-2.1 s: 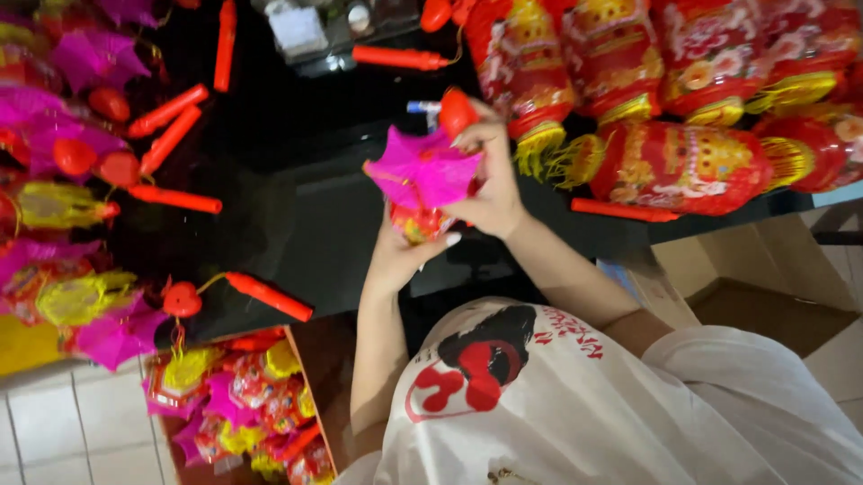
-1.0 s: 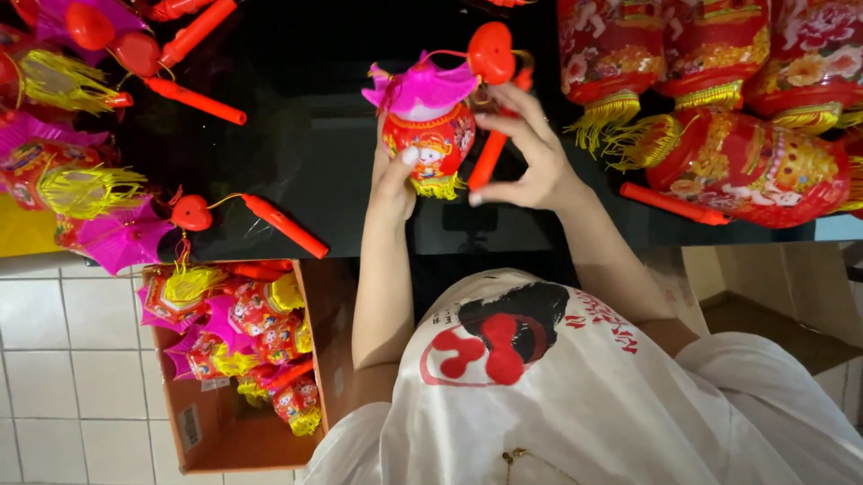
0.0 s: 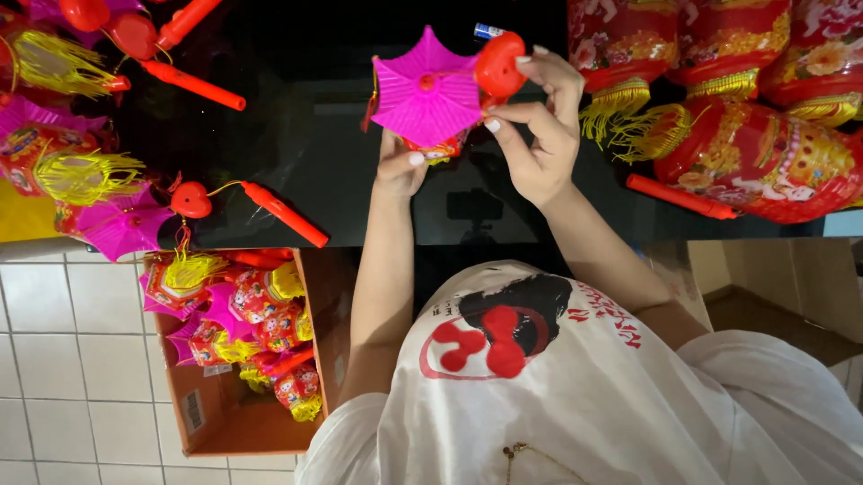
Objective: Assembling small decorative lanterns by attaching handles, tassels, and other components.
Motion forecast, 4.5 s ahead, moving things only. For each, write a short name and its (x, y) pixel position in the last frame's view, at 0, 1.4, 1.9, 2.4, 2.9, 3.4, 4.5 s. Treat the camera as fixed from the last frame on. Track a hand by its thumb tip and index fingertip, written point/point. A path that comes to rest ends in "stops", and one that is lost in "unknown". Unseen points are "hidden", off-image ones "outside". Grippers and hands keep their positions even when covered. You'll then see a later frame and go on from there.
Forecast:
small red lantern with pink roof: (427, 102) (428, 107) (425, 101) (425, 119) (416, 111) (421, 109) (481, 117)
red plastic lantern handle: hidden (516, 125) (605, 65) (607, 46) (595, 51) (568, 74) (578, 60)
left hand: (422, 156)/(417, 101) (405, 152)/(416, 108) (404, 147)/(406, 105) (390, 156)/(411, 118) (392, 157)/(413, 114) (396, 148)/(412, 110) (438, 156)/(414, 89)
right hand: (490, 116)/(489, 111) (519, 90)/(519, 98) (593, 28)/outside (537, 56)/(565, 48) (561, 17)/(574, 41) (554, 46)/(555, 55) (543, 37)/(538, 45)

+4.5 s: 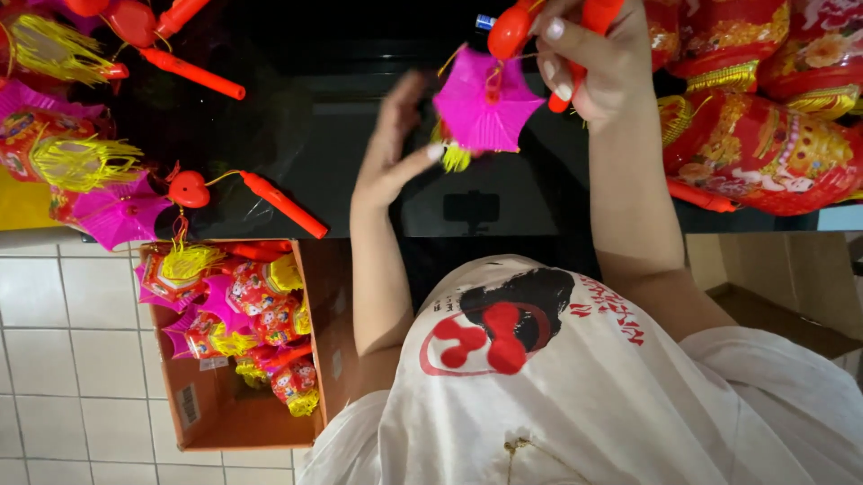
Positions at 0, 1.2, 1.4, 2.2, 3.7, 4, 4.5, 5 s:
small red lantern with pink roof: (484, 105) (494, 90) (491, 94) (443, 95) (446, 80) (454, 82) (468, 79) (490, 62)
red plastic lantern handle: (583, 47) (585, 49) (581, 48) (547, 71) (522, 63) (520, 62) (529, 63) (537, 62)
left hand: (440, 145)/(416, 78) (446, 48)/(439, 57) (475, 112)/(447, 20) (426, 106)/(431, 65) (419, 87)/(433, 54) (436, 96)/(441, 58) (448, 106)/(448, 68) (474, 102)/(458, 55)
right hand: (547, 24)/(543, 32) (554, 38)/(542, 42) (553, 38)/(539, 35) (557, 37)/(530, 9) (524, 74)/(505, 44) (521, 77)/(506, 44) (520, 95)/(505, 48) (510, 104)/(493, 41)

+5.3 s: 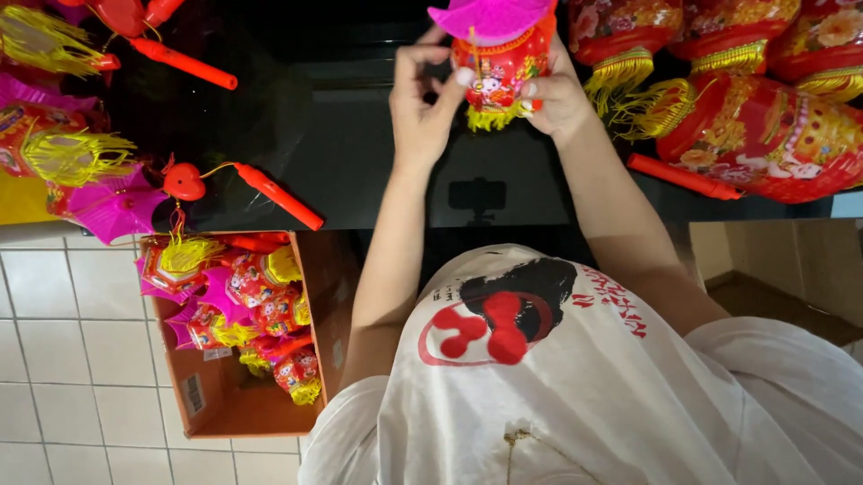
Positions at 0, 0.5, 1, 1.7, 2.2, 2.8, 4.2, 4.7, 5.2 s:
small red lantern with pink roof: (499, 51) (517, 40) (505, 33) (482, 16) (495, 12) (474, 48) (444, 118) (445, 133) (405, 114)
red plastic lantern handle: (543, 54) (555, 53) (543, 50) (532, 26) (537, 24) (537, 48) (531, 110) (550, 114) (502, 87)
left hand: (474, 83)/(446, 57) (443, 106)/(422, 100) (484, 114)/(498, 100) (500, 59)/outside (456, 70)/(461, 33) (482, 105)/(452, 44) (466, 175)/(416, 117) (455, 188)/(411, 105) (409, 116)/(388, 112)
right hand: (514, 90)/(503, 29) (523, 77)/(522, 32) (518, 69)/(505, 21) (492, 48)/(489, 3) (507, 36)/(497, 16) (487, 108)/(495, 63) (532, 147)/(531, 126) (522, 128)/(526, 93) (498, 89)/(490, 71)

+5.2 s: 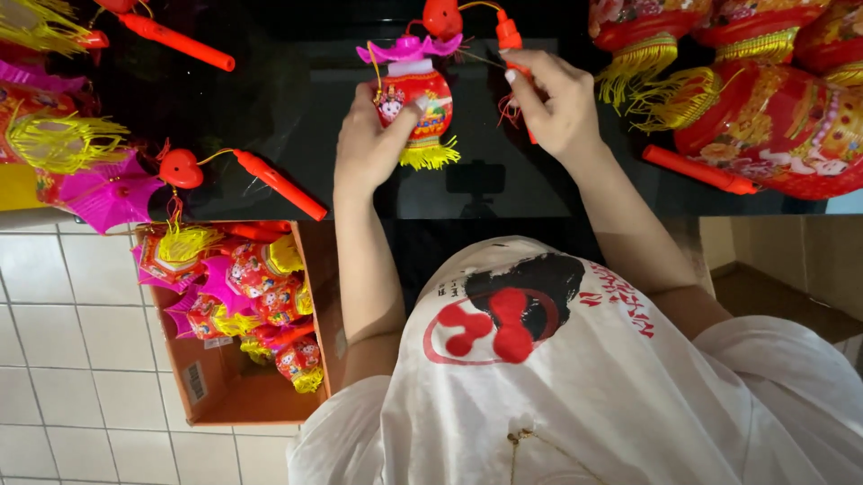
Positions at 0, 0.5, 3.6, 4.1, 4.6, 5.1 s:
small red lantern with pink roof: (414, 101) (403, 84) (364, 64) (379, 46) (391, 48) (397, 49)
red plastic lantern handle: (518, 74) (497, 89) (571, 10) stops
scissors with cream handles: hidden hidden hidden (566, 153) (541, 131) (528, 124)
left hand: (419, 104)/(395, 98) (418, 99)/(372, 62) (432, 74)/(444, 70) (424, 84)/(435, 98) (434, 102)/(442, 125) (436, 104)/(447, 124)
right hand: (513, 76)/(505, 56) (474, 70)/(484, 68) unknown

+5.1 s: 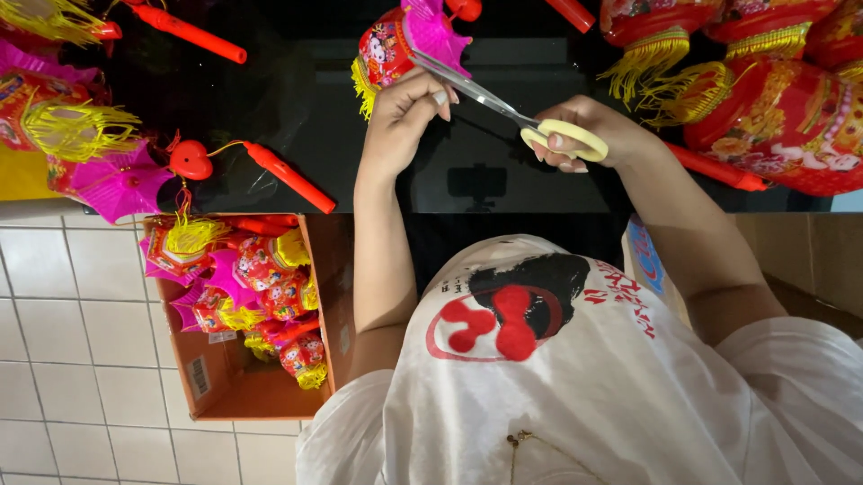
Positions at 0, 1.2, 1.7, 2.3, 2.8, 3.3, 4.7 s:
small red lantern with pink roof: (398, 48) (395, 60) (395, 60) (396, 36) (378, 2) (363, 48) outside
red plastic lantern handle: (570, 12) (570, 12) (570, 12) (583, 9) (491, 1) (530, 49) (508, 23)
left hand: (435, 100)/(446, 119) (388, 323)/(387, 325) (401, 315)/(392, 322) (423, 83)/(352, 25) (416, 15)/outside (348, 79)/(346, 40) (489, 16)/outside

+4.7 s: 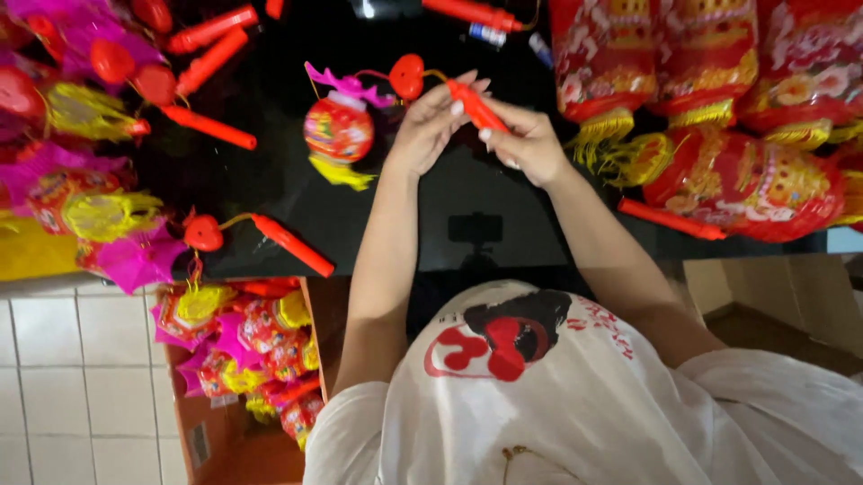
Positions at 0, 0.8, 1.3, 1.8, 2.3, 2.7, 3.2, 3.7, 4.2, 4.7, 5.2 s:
red plastic lantern handle: (479, 112) (461, 107) (460, 102) (449, 106) (454, 105) (470, 81) (431, 101) (430, 114) (428, 117) (426, 125) (420, 114)
blue and white battery: (487, 35) (487, 35) (487, 35) (487, 35) (487, 35) (487, 35) (487, 35) (475, 44) (453, 70) (467, 74) hidden
left hand: (462, 108)/(472, 77) (429, 100)/(426, 86) (426, 93)/(425, 76) (427, 92)/(427, 74) (419, 98)/(421, 78) (430, 85)/(429, 74) (409, 70)/(411, 66) (431, 73)/(442, 79) (431, 78)/(440, 92) (440, 101)/(443, 101) (426, 89)/(433, 89)
right hand: (486, 133)/(481, 95) (492, 116)/(489, 102) (497, 112)/(495, 86) (485, 117)/(478, 100) (486, 112)/(484, 83) (499, 94)/(486, 76) (474, 67)/(482, 37) (478, 69)/(487, 42) (470, 74)/(458, 61) (476, 68)/(475, 49) (485, 74)/(497, 24)

